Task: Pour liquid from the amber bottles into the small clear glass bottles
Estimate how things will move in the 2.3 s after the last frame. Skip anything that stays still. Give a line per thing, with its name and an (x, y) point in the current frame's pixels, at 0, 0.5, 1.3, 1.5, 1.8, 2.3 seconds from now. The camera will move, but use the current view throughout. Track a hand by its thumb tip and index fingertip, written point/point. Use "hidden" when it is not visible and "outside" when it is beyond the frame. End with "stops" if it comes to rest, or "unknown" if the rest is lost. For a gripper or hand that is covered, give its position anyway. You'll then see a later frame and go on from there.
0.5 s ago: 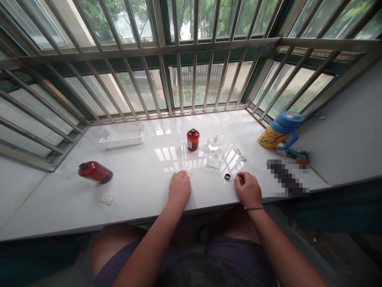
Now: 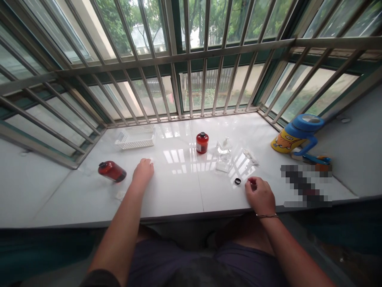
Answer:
amber bottle: (112, 171) (112, 171) (191, 186) (198, 189) stops
black bottle cap: (238, 181) (238, 181) (235, 185) (221, 187) (208, 188) (198, 185)
left hand: (151, 163)/(151, 162) (122, 169)/(98, 166) (199, 194)/(188, 176) (205, 197)/(195, 179) (209, 204)/(196, 173) (205, 198)/(201, 177)
right hand: (248, 183)/(249, 181) (248, 183)/(248, 181) (231, 186)/(231, 182) (220, 191)/(222, 184) (208, 192)/(205, 180) (200, 189)/(192, 172)

